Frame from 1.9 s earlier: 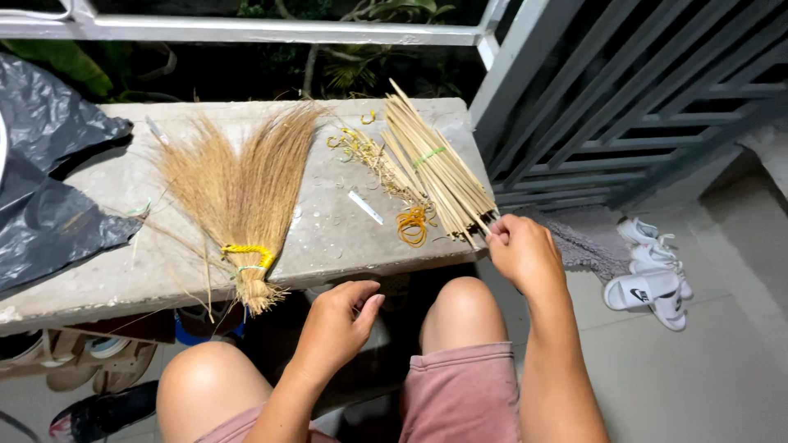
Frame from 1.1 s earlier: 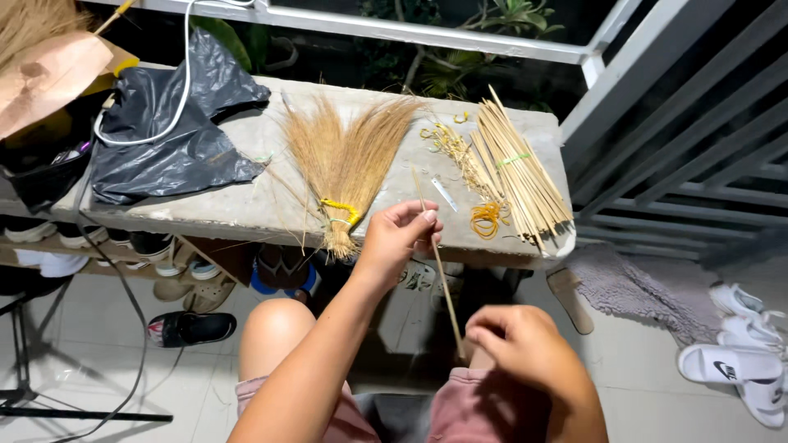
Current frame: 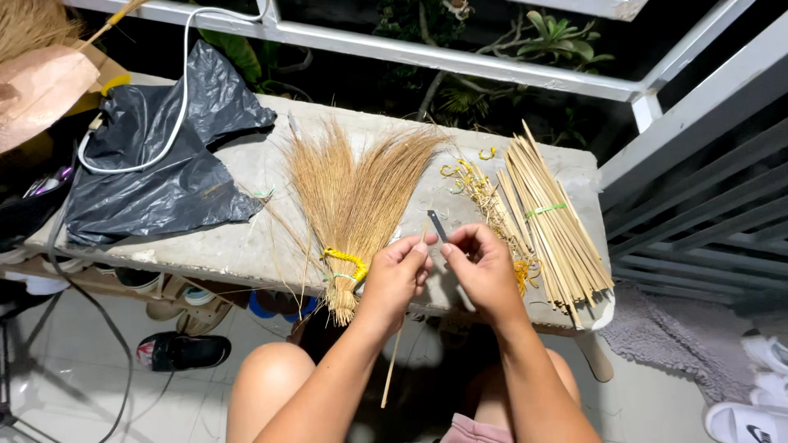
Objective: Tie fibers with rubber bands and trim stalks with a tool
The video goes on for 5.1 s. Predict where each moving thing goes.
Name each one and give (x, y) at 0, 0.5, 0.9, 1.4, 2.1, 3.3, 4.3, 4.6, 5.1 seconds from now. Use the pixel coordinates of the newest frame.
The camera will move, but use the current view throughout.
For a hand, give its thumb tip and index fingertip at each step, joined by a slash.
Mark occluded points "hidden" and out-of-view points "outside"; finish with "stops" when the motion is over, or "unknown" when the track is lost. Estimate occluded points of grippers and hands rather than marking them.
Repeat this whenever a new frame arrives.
long bamboo skewer: (404, 313) (407, 300) (404, 304) (409, 298) (394, 292) (409, 299) (400, 288) (392, 284) (411, 283)
small metal cutter blade: (440, 230) (438, 233) (428, 247) (430, 245) (433, 238) (432, 251) (443, 232) (467, 211) (436, 239)
left hand: (424, 246)/(437, 237) (430, 254)/(436, 240) (441, 258)/(444, 242) (438, 253)/(443, 250) (433, 250)/(432, 268) (438, 258)/(436, 278) (447, 245)/(423, 278) (451, 245)/(430, 276) (442, 250)/(448, 243)
right hand: (449, 244)/(453, 238) (452, 241)/(451, 236) (437, 250)/(436, 249) (442, 251)/(441, 251) (446, 246)/(446, 242) (446, 257)/(443, 254) (458, 243)/(457, 239) (476, 228)/(477, 223) (451, 247)/(449, 245)

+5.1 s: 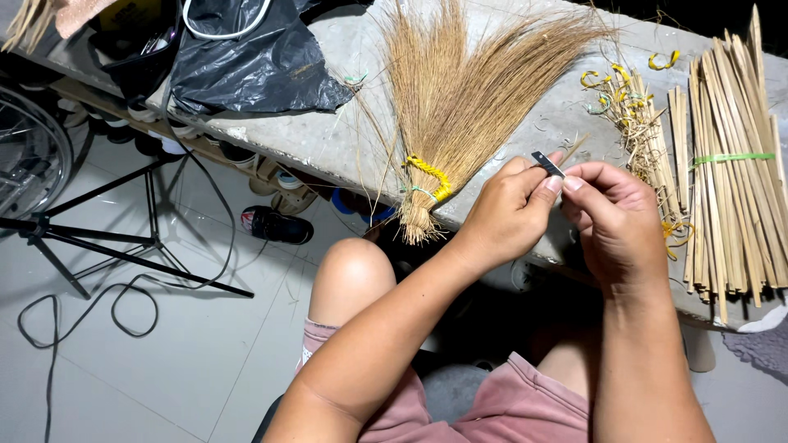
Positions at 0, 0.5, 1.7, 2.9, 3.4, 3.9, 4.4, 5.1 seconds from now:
long bamboo skewer: (502, 214) (499, 223) (503, 213) (497, 217) (492, 221) (497, 218) (494, 224) (490, 225)
small metal cutter blade: (550, 167) (572, 160) (552, 168) (613, 153) (553, 178) (578, 165) (550, 178) (564, 168)
left hand: (555, 183)/(564, 175) (571, 179)/(540, 210) (567, 172)/(549, 208) (560, 167)/(535, 205) (556, 190)/(529, 214) (573, 178)/(532, 217) (554, 188)/(541, 215) (572, 176)/(528, 216)
right hand: (567, 182)/(565, 179) (586, 177)/(588, 171) (566, 176)/(564, 173) (623, 168)/(620, 163) (567, 183)/(563, 182) (593, 180)/(587, 176) (563, 184)/(557, 182) (582, 177)/(576, 177)

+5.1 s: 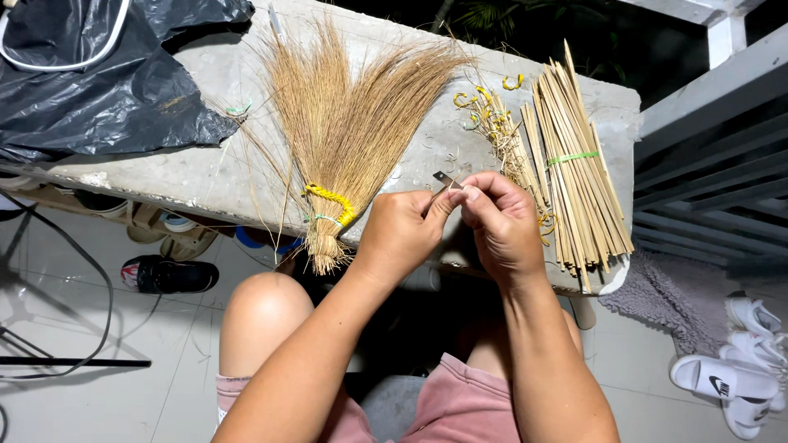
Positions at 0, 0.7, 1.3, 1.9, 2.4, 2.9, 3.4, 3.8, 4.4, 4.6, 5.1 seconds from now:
small metal cutter blade: (449, 182) (441, 186) (449, 182) (484, 151) (440, 183) (443, 180) (455, 174) (466, 167) (446, 179) (445, 178) (463, 165)
left hand: (456, 189)/(426, 230) (450, 199)/(447, 220) (458, 190)/(428, 234) (442, 177)/(440, 215) (441, 194)/(448, 212) (443, 190)/(439, 221) (448, 189)/(426, 226) (441, 201)/(451, 177) (447, 188)/(433, 224) (448, 186)/(430, 225) (455, 185)/(425, 221)
right hand: (466, 189)/(461, 188) (454, 190)/(453, 189) (465, 187)/(462, 187) (491, 169)/(489, 167) (452, 187)/(447, 187) (456, 191)/(451, 193) (467, 186)/(460, 187) (473, 177)/(469, 176) (460, 188)/(456, 188) (461, 186)/(458, 186) (473, 178)/(467, 179)

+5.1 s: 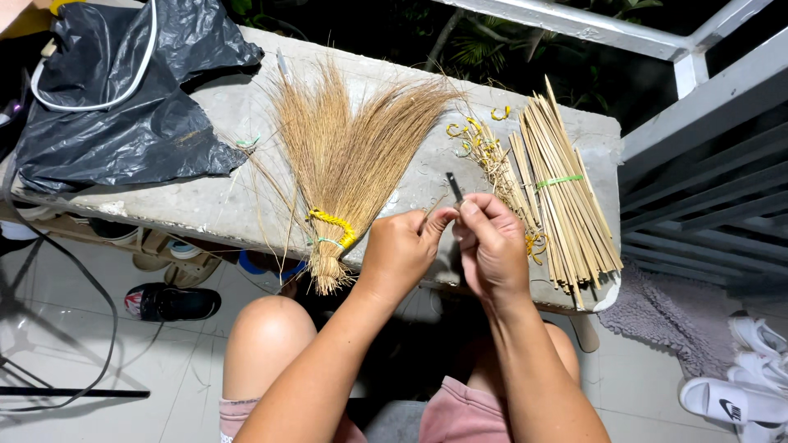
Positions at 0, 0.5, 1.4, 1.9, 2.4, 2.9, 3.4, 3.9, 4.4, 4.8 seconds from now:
small metal cutter blade: (456, 190) (428, 208) (440, 200) (446, 195) (434, 202) (460, 181) (431, 205) (435, 199) (448, 189) (438, 202)
left hand: (449, 208)/(421, 242) (434, 216)/(429, 244) (445, 208)/(420, 249) (438, 221)/(442, 206) (438, 211)/(417, 251) (443, 213)/(432, 238) (436, 213)/(425, 245) (441, 209)/(417, 249) (445, 210)/(416, 247) (439, 217)/(437, 216)
right hand: (465, 202)/(459, 202) (443, 214)/(439, 216) (456, 205)/(451, 206) (459, 201)/(455, 203) (450, 207)/(445, 209) (470, 193)/(464, 195) (448, 209)/(442, 213) (452, 205)/(447, 206) (461, 199)/(456, 201) (454, 204)/(449, 206)

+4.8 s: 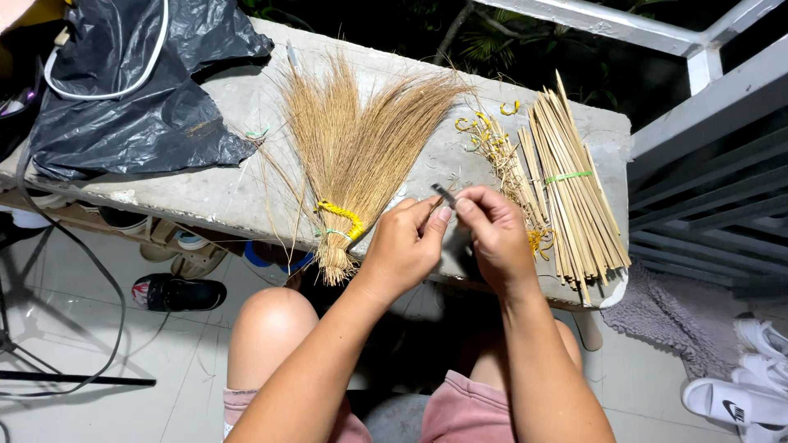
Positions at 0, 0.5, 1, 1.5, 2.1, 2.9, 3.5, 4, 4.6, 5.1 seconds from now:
long bamboo skewer: (400, 249) (398, 249) (396, 246) (409, 259) (428, 274) (442, 242) (417, 205) (397, 187) (386, 181) (381, 175)
small metal cutter blade: (446, 196) (444, 194) (483, 168) (450, 196) stops
short bamboo stick: hidden hidden hidden hidden (538, 172) (540, 173) (439, 207) (425, 226) (422, 224) (424, 219)
left hand: (446, 210)/(444, 210) (448, 204)/(424, 242) (447, 201)/(429, 240) (435, 205)/(442, 198) (435, 191)/(449, 194) (463, 203)/(471, 190) (398, 157)/(397, 141) (375, 153)/(375, 143) (366, 151)/(365, 142) (372, 154)/(371, 145)
right hand: (462, 198)/(457, 200) (460, 197)/(455, 199) (489, 179)/(484, 181) (459, 195)/(459, 193) (584, 212)/(587, 212) (560, 204)/(568, 211) (462, 251)/(457, 243) (449, 258)/(449, 257) (450, 258)/(450, 257) (452, 251)/(443, 238)

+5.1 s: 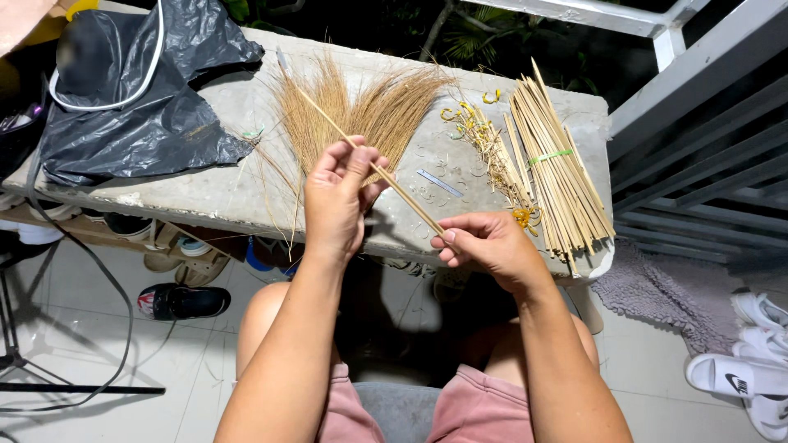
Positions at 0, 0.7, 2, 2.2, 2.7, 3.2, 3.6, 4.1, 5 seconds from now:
long bamboo skewer: (373, 169) (399, 173) (424, 200) (426, 203) (434, 202) (444, 202) (453, 205) (452, 223) (346, 194)
short bamboo stick: (416, 208) (435, 218) (467, 208) (520, 155) hidden hidden hidden hidden hidden
left hand: (363, 148)/(361, 141) (413, 177)/(412, 172) (425, 203)/(427, 202) (421, 205)/(423, 205) (422, 204)/(423, 204) (432, 205)/(433, 202) (442, 208)/(442, 207) (439, 226)/(438, 230) (361, 175)/(367, 165)
right hand: (445, 237)/(436, 226) (443, 228)/(433, 218) (476, 211)/(465, 212) (527, 168)/(518, 169) (463, 195)/(457, 181) (445, 203)/(444, 202) (457, 206)/(458, 208) (456, 220)/(455, 228) (504, 146)/(502, 129)

